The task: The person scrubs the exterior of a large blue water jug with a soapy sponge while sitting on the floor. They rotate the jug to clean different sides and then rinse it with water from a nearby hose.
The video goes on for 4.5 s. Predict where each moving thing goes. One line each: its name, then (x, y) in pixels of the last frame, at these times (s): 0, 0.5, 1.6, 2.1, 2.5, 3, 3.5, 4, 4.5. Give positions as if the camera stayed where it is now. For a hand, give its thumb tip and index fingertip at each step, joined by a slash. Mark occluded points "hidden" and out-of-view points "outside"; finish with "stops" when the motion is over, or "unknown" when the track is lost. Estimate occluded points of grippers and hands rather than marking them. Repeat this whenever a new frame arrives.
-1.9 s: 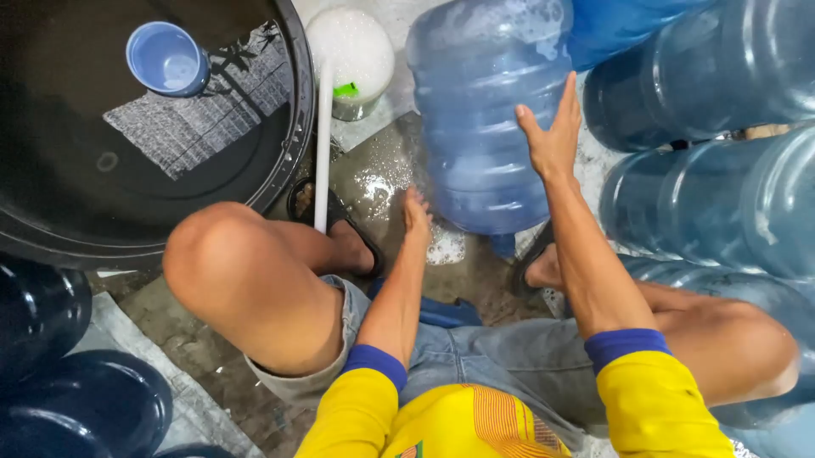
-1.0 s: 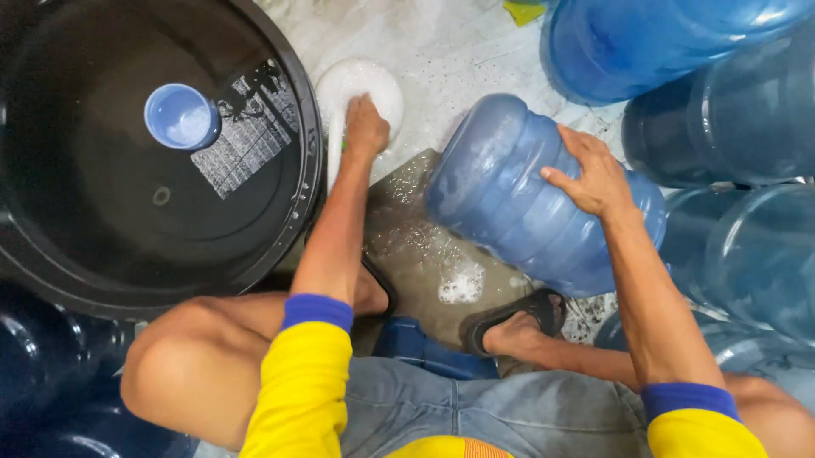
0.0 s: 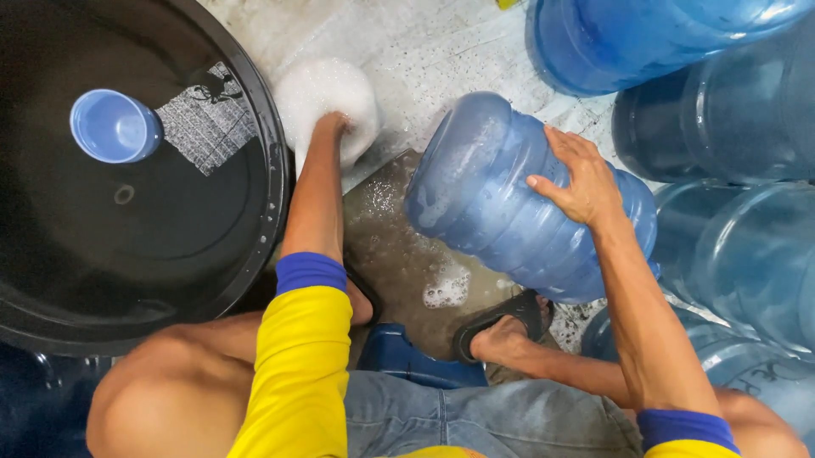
large blue water jug: (528, 200) (527, 194) (541, 236) (553, 232) (555, 217) (556, 203) (561, 206) (564, 244) (550, 260)
dark soapy sponge: hidden hidden (440, 189) (449, 193) (450, 198) (457, 265) (468, 263) (442, 287) (419, 288)
left hand: (349, 124)/(344, 126) (361, 104)/(350, 100) (465, 170)/(456, 149) (470, 205)/(455, 176) (473, 227)/(461, 198) (486, 263)/(468, 233) (495, 263)/(481, 229) (450, 290)/(439, 266) (439, 288)/(401, 257)
right hand: (526, 182)/(546, 131) (526, 180)/(545, 128) (498, 226)/(508, 193) (509, 198)/(510, 172) (508, 180)/(507, 156) (508, 154)/(503, 136) (508, 153)/(504, 135) (506, 203)/(511, 178) (497, 241)/(505, 212)

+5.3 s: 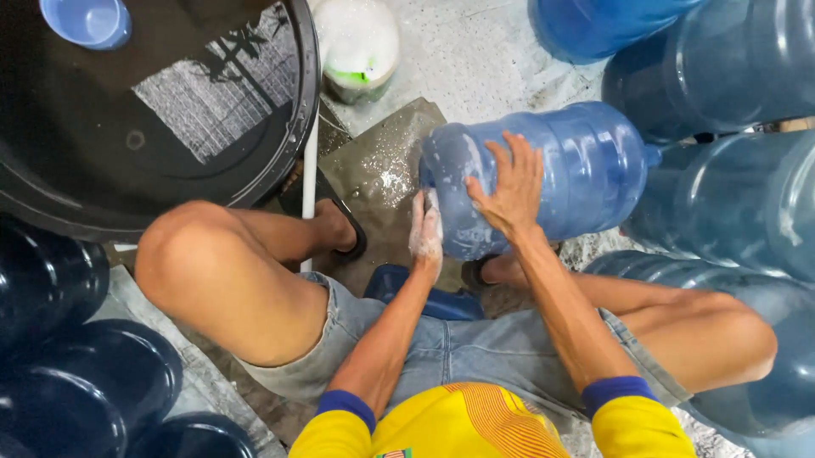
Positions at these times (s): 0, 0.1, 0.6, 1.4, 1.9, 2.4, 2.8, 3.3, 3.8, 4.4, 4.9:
large blue water jug: (535, 176) (527, 171) (520, 159) (520, 159) (527, 142) (534, 140) (533, 127) (542, 132) (561, 113) (571, 128) (580, 151)
dark soapy sponge: (429, 204) (426, 187) (412, 141) (431, 167) (431, 172) (444, 173) (456, 141) (445, 160) (482, 121) (499, 181) (484, 124)
left hand: (434, 206)/(419, 188) (433, 190)/(416, 170) (421, 148)/(403, 135) (434, 180)/(423, 158) (432, 191)/(419, 171) (446, 196)/(428, 180) (466, 178)/(453, 158) (463, 172)/(440, 143) (497, 145)/(502, 108) (498, 195)/(522, 159) (488, 139)/(498, 94)
right hand: (475, 181)/(493, 154) (462, 172)/(475, 138) (465, 171)/(477, 137) (462, 136)/(478, 112) (464, 101)/(478, 90) (463, 91)/(476, 87) (466, 88)/(477, 83) (511, 105)/(516, 81) (517, 76)/(517, 64) (532, 90)/(526, 75) (537, 166)/(532, 136)

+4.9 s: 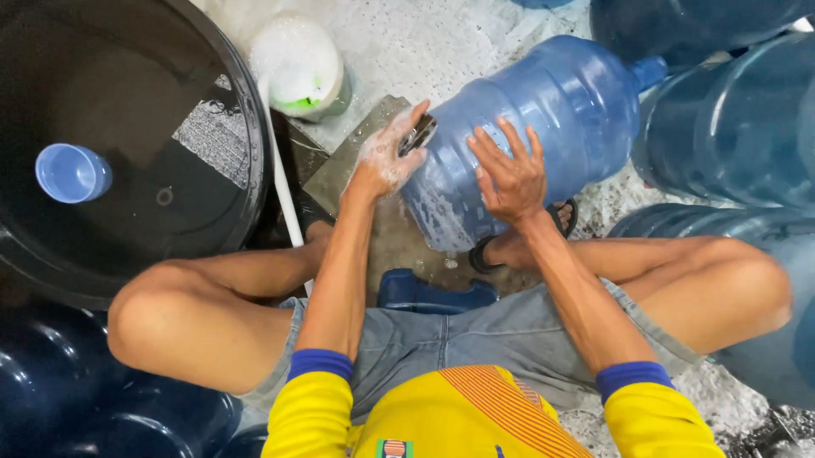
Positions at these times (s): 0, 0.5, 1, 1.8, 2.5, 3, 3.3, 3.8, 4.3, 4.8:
large blue water jug: (522, 140) (501, 127) (491, 125) (506, 138) (482, 108) (480, 98) (488, 113) (499, 112) (518, 113) (519, 115)
dark soapy sponge: (416, 134) (440, 184) (394, 130) (386, 156) (349, 126) (398, 183) (376, 164) (411, 132) (407, 104) (395, 114)
left hand: (425, 149)/(423, 99) (447, 199)/(440, 154) (412, 147)/(401, 123) (388, 139)/(387, 113) (366, 138)/(347, 118) (400, 186)/(372, 174) (385, 158)/(355, 146) (429, 143)/(398, 104) (422, 122)/(397, 79) (427, 124)/(383, 86)
right hand: (479, 167)/(466, 137) (490, 159)/(516, 127) (471, 166)/(517, 128) (567, 188)/(560, 193) (455, 156)/(534, 131) (458, 153)/(535, 130) (460, 154)/(538, 131) (462, 157)/(542, 135) (459, 154)/(545, 132) (457, 153)/(548, 131)

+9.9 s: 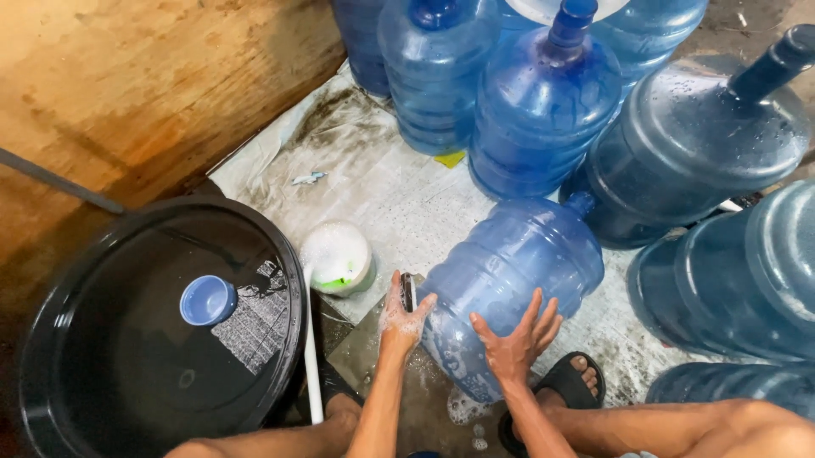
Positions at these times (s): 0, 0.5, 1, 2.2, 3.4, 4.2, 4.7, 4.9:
large blue water jug: (511, 293) (510, 295) (509, 291) (507, 293) (508, 290) (502, 297) (498, 295) (492, 296)
dark soapy sponge: (407, 293) (407, 294) (407, 294) (407, 292) (406, 295) (423, 335) (417, 318) (418, 300)
left hand: (432, 296)/(394, 271) (433, 296)/(392, 270) (437, 295)/(396, 271) (435, 296)/(392, 270) (438, 299)/(397, 275) (438, 341)/(415, 306) (433, 327)/(410, 297) (431, 312)/(416, 283)
right hand: (475, 318)/(539, 292) (475, 317)/(539, 292) (468, 317)/(538, 292) (476, 314)/(538, 290) (469, 319)/(538, 292) (480, 341)/(547, 301) (463, 339)/(528, 298) (460, 340)/(527, 298)

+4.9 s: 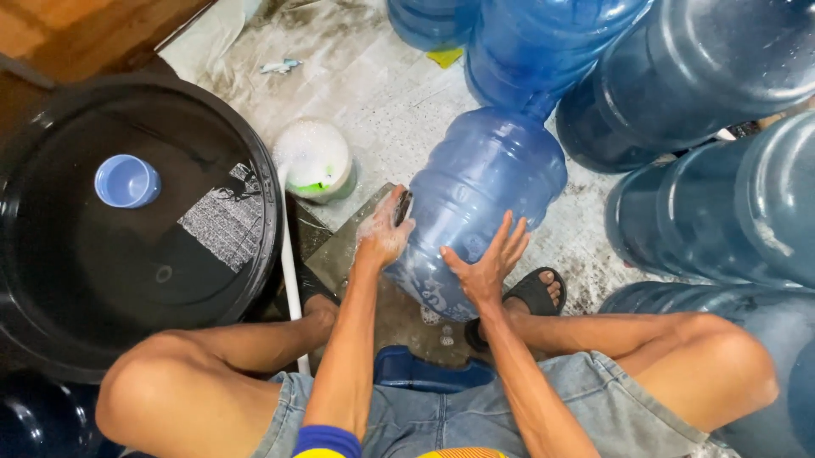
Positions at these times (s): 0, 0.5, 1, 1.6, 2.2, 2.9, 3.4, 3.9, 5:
large blue water jug: (479, 207) (451, 212) (443, 203) (444, 216) (438, 213) stops
dark soapy sponge: (401, 207) (381, 239) (437, 238) (379, 223) (434, 240) (502, 229) (466, 206) (464, 199) (512, 234)
left hand: (414, 221)/(401, 189) (399, 244)/(379, 221) (444, 253)/(435, 216) (393, 224)/(375, 201) (411, 246)/(394, 207) (414, 245)/(406, 213) (420, 253)/(410, 222) (433, 269)/(426, 240) (402, 253)/(377, 233)
right hand: (441, 249)/(514, 212) (473, 228)/(508, 211) (475, 232)/(502, 210) (466, 232)/(490, 209) (413, 253)/(445, 215) (475, 242)/(510, 215) (447, 230)/(461, 188) (440, 223)/(456, 181) (502, 238)/(525, 222)

